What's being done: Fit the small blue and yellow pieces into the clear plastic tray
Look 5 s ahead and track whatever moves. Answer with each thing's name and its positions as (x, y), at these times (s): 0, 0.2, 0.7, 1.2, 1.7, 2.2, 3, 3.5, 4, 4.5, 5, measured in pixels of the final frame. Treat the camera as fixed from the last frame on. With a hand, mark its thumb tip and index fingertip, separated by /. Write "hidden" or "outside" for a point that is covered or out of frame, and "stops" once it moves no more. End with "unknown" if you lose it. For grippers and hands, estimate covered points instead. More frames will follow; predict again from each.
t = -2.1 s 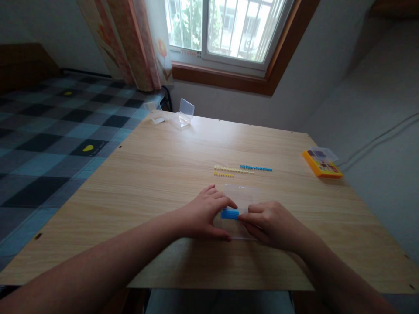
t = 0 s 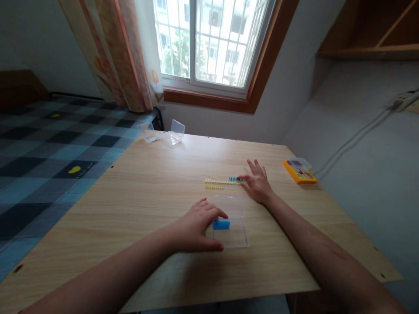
small blue piece: hidden hidden (259, 177) (253, 189) (246, 207) (235, 234) (233, 231) (231, 226) stops
right hand: (243, 178)/(238, 178) (247, 172)/(240, 175) (264, 173)/(261, 173) (266, 172)/(265, 173) (241, 239)/(243, 246) (247, 231)/(241, 236) (242, 234)/(239, 239) (241, 230)/(237, 235) stops

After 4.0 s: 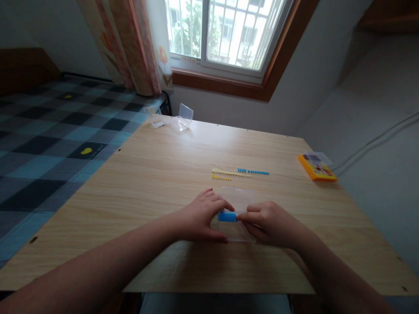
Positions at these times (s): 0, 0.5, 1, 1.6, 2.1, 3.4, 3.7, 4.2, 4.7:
small blue piece: hidden hidden hidden (238, 170) (239, 169) (247, 232) (245, 231) (241, 228) (237, 214)
small blue piece: hidden hidden hidden hidden hidden (248, 234) (245, 233) (241, 231) (241, 230)
right hand: (246, 223)/(240, 226) (246, 224)/(242, 228) (246, 223)/(241, 226) (255, 169)/(251, 169) (241, 169)/(240, 169) (250, 231)/(249, 236) (248, 231)/(245, 236) (249, 231)/(252, 239) (244, 221)/(244, 225)

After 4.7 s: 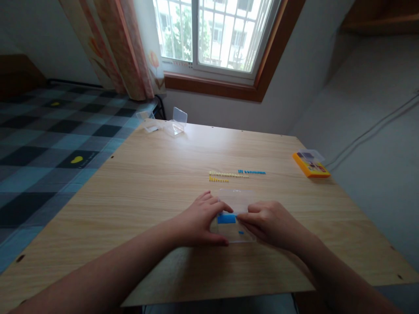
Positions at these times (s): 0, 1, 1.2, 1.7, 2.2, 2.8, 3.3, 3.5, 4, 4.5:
small blue piece: (242, 233) (242, 233) (242, 233) (242, 233) (240, 230) (240, 228) (237, 220) (236, 217) stops
left hand: (226, 248)/(231, 217) (222, 243)/(231, 223) (222, 242)/(226, 233) (221, 240)/(225, 231) stops
right hand: (243, 223)/(243, 227) (242, 223)/(241, 227) (242, 223)/(241, 227) (244, 223)/(244, 228) (249, 233)/(242, 236) (244, 226)/(243, 231) (245, 226)/(246, 233) (242, 219)/(242, 224) stops

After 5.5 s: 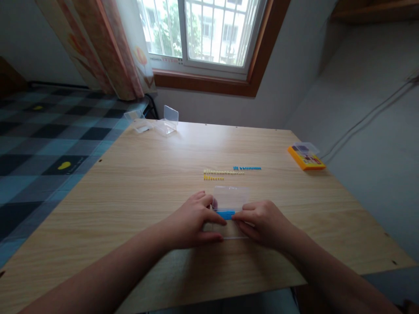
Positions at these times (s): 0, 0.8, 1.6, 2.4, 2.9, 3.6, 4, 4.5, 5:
small blue piece: hidden hidden hidden (233, 168) (233, 168) (233, 168) (233, 169) (232, 167) (257, 202)
left hand: (221, 241)/(227, 227) (222, 240)/(228, 227) (217, 236)/(215, 217) (218, 236)/(215, 222) (218, 237)/(224, 199) stops
right hand: (241, 222)/(236, 226) (241, 222)/(236, 226) (241, 223)/(238, 227) (247, 160)/(245, 161) (234, 166)/(239, 167) (239, 163)/(238, 164) (233, 168)/(233, 170) (233, 166)/(233, 167) (259, 202)/(257, 204)

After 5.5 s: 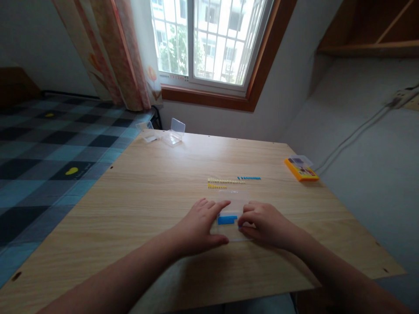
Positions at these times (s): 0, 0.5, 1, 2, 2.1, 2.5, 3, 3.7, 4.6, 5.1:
small blue piece: (240, 227) (239, 227) (236, 219) (236, 218) (236, 218) hidden hidden hidden hidden hidden
small blue piece: (240, 229) (239, 228) (239, 226) (239, 226) (238, 226) (236, 225) (237, 221) (236, 221) hidden hidden
right hand: (244, 227)/(240, 230) (244, 228)/(244, 234) (241, 224)/(239, 228) (244, 223)/(240, 225) (243, 223)/(240, 227) (242, 226)/(241, 231) (241, 220)/(240, 223) (242, 226)/(239, 231) (241, 177)/(240, 178) (240, 175)/(239, 178)

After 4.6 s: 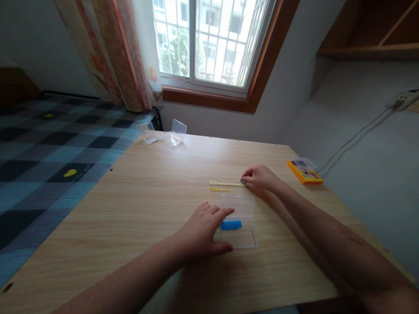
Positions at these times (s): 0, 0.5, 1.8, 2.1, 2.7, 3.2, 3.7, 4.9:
small blue piece: (242, 181) (242, 180) (240, 231) (239, 230) (240, 227) stops
left hand: (228, 250)/(233, 213) (229, 251)/(233, 213) (226, 248)/(234, 239) (226, 249)/(237, 235) stops
right hand: (244, 180)/(242, 181) (243, 178)/(242, 180) (248, 235)/(243, 238) (247, 233)/(241, 236) (248, 232)/(245, 238) (247, 233)/(243, 238) (249, 232)/(246, 238) (248, 230)/(246, 236)

